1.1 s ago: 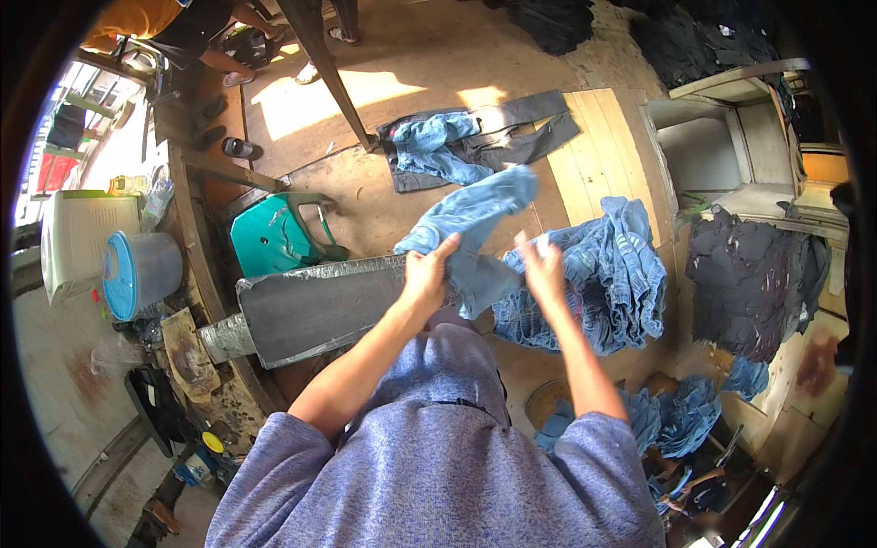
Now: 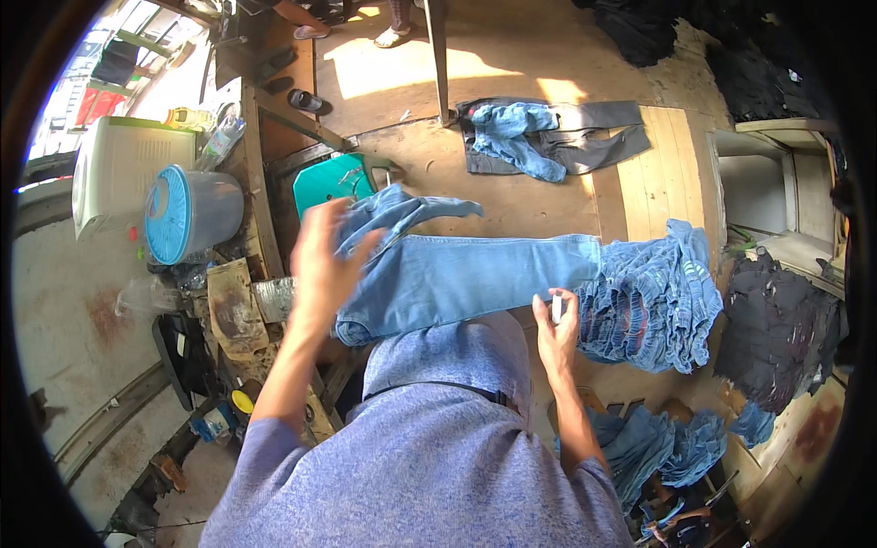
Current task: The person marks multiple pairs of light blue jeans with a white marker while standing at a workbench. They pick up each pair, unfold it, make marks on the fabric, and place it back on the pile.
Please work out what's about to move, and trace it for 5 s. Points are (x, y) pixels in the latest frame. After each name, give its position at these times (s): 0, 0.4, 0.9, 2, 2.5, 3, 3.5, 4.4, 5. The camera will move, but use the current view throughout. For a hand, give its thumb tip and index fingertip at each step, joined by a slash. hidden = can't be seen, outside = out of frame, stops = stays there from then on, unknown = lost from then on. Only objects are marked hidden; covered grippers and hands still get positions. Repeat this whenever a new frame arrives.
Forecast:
light blue jeans: (445, 278) (428, 273) (432, 259) (435, 258) stops
white marker: (556, 308) (462, 296) (438, 283) (437, 271) (444, 291) (444, 295) (443, 284) (450, 287) (452, 291)
left hand: (384, 252)/(349, 211) (476, 241)/(429, 234) (465, 201)/(459, 193) (467, 203)/(447, 210) stops
right hand: (536, 300)/(547, 301) (455, 294)/(461, 279) (436, 277)/(436, 267) (435, 268)/(436, 262) (443, 286)/(443, 278) (444, 291)/(443, 282) (441, 282)/(441, 274) (448, 285)/(447, 277) (447, 286)/(448, 278)

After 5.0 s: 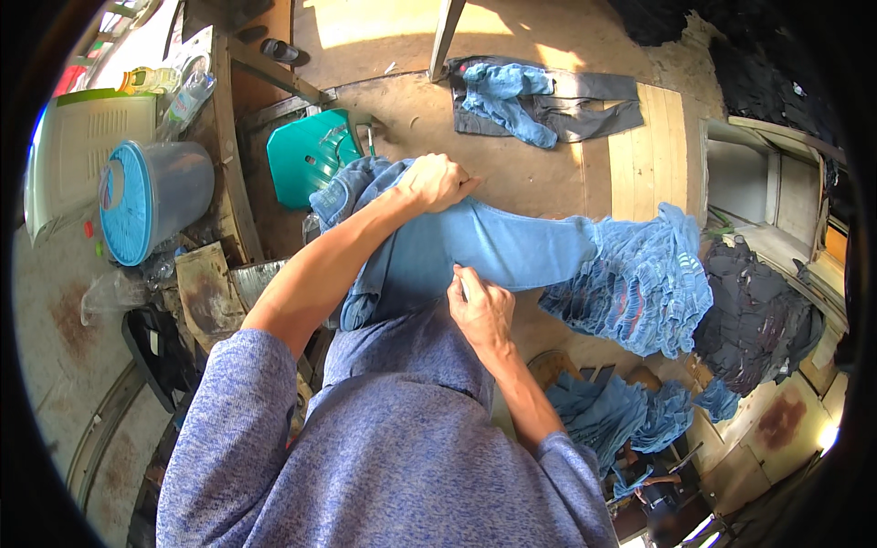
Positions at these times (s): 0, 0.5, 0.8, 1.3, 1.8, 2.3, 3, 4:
light blue jeans: (441, 242) (439, 245) (444, 256) (460, 248) (461, 245) (469, 251) stops
white marker: (460, 282) (477, 275) (529, 299) (503, 279) (493, 269) (496, 284) stops
left hand: (477, 183)/(454, 189) (479, 191)/(455, 187) (367, 280)/(302, 258) (449, 297)/(442, 281) (436, 293)/(432, 283) (442, 293)/(446, 286) (452, 301)/(452, 291) (443, 305)/(439, 285)
right hand: (456, 277)/(456, 268) (473, 273)/(477, 259) (521, 291)/(524, 285) (478, 269)/(485, 292) (474, 260)/(476, 276) (479, 273)/(478, 288) stops

